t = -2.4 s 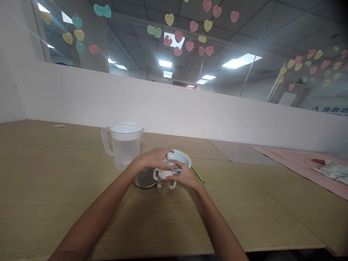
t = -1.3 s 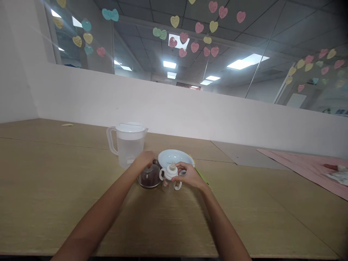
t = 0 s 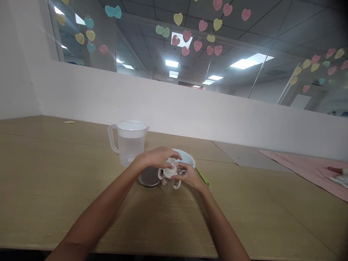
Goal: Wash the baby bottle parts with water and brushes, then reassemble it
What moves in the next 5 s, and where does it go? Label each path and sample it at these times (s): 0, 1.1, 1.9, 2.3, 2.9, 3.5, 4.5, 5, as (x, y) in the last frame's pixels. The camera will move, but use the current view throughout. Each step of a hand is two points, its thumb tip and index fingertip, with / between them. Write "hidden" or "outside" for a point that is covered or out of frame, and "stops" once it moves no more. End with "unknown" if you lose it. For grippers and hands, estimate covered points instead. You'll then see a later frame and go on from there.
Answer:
clear dome bottle cap: (172, 163) (171, 163) (177, 165) (178, 166) (178, 169) (191, 156) hidden hidden
left hand: (174, 167)/(182, 160) (171, 169)/(184, 148) (175, 181)/(184, 161) (172, 181)/(184, 162) (171, 182)/(182, 167) (171, 184)/(177, 172) (170, 183)/(176, 173) (168, 184)/(180, 168)
right hand: (171, 178)/(172, 171) (171, 178)/(171, 170) (176, 169)/(174, 161) (174, 170)/(177, 160) (176, 171)/(177, 157) (189, 161)/(193, 152) (170, 172)/(177, 169) (185, 168)/(190, 153)

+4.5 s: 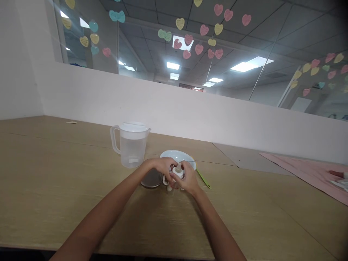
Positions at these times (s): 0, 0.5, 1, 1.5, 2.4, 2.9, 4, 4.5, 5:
white bottle screw collar: (178, 172) (176, 173) (177, 170) (188, 158) (192, 158) (190, 158) (180, 161) (170, 161) (168, 164)
clear silicone nipple: (179, 166) (177, 165) (178, 164) (193, 153) (196, 154) (193, 159) (185, 162) hidden hidden
left hand: (172, 185)/(177, 175) (169, 186)/(182, 170) (170, 186)/(180, 173) (178, 183)/(183, 172) (174, 157)/(182, 151) (169, 156)/(180, 152) (186, 169)/(186, 165) (172, 168)/(172, 161) (172, 166)/(171, 162)
right hand: (172, 174)/(178, 171) (187, 170)/(191, 155) (177, 172)/(181, 159) (190, 159)/(194, 152) (194, 158)/(198, 154) (188, 160)/(192, 154) (187, 160)/(184, 157) (181, 166)/(184, 166) (181, 166)/(182, 172)

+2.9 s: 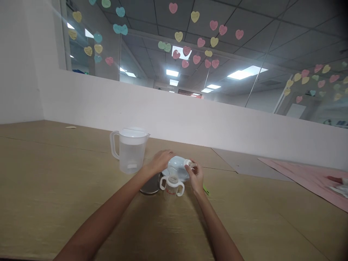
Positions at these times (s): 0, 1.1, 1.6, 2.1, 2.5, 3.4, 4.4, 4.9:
white bottle screw collar: (188, 164) (179, 167) (168, 167) (166, 169) (169, 172) stops
clear silicone nipple: (192, 165) (184, 168) hidden hidden hidden hidden hidden hidden
translucent plastic pitcher with lid: (132, 150) (132, 150) (132, 150) (132, 150) (132, 150) (136, 148) (150, 143) (151, 142)
left hand: (168, 161)/(178, 157) (184, 175)/(185, 170) (171, 173)/(171, 166) (170, 171)/(170, 167) (138, 125)/(137, 126) (146, 141)/(130, 127) (162, 159)/(165, 133) (163, 159)/(166, 133)
right hand: (187, 166)/(190, 160) (186, 166)/(182, 162) (179, 171)/(183, 172) (180, 172)/(181, 177) (182, 171)/(182, 168) (182, 172)/(180, 172) (201, 178)/(202, 180) (200, 178)/(201, 180)

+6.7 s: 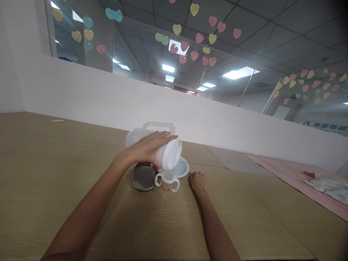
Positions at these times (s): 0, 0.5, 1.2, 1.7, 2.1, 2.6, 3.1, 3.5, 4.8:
translucent plastic pitcher with lid: (154, 147) (153, 145) (151, 144) (151, 145) (148, 135) (130, 142) (130, 144) stops
left hand: (163, 169)/(176, 138) (164, 166)/(175, 137) (163, 165)/(173, 135) (162, 165)/(173, 136) (160, 146)/(151, 111) (145, 134)/(116, 116) (143, 134)/(114, 119) (143, 134)/(113, 121) (160, 159)/(161, 153)

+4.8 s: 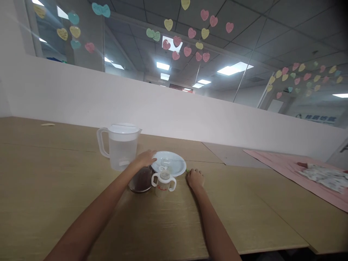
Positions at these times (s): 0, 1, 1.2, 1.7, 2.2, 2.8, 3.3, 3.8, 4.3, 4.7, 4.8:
clear silicone nipple: hidden (162, 147) (165, 145) (165, 138) (166, 136) (167, 141) stops
yellow sponge brush with green handle: (187, 172) (184, 154) (178, 156) (179, 155) (178, 159) (184, 154) stops
left hand: (157, 159)/(158, 152) (161, 149)/(168, 138) (165, 147)/(166, 133) (170, 141)/(159, 130) (170, 139)/(162, 128) (170, 144)/(165, 129) (170, 146)/(170, 129) (168, 146)/(172, 129) (170, 145)/(171, 128) (170, 143)/(169, 129) (169, 142)/(168, 130)
right hand: (191, 172)/(192, 174) (191, 163)/(188, 164) (184, 164)/(181, 165) (185, 164)/(182, 164) (186, 166)/(184, 168) (191, 163)/(189, 163) stops

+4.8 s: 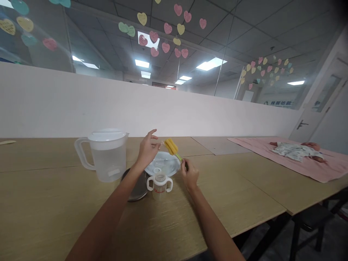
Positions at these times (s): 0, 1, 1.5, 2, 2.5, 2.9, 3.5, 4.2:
white bottle screw collar: (158, 170) (158, 170) (158, 170) (160, 168) (161, 165) (157, 155) (161, 151) (158, 153)
clear silicone nipple: (159, 145) (135, 171) (132, 172) (130, 173) (130, 173) hidden hidden hidden
left hand: (160, 143)/(157, 131) (138, 169)/(141, 162) (144, 167)/(146, 163) unknown

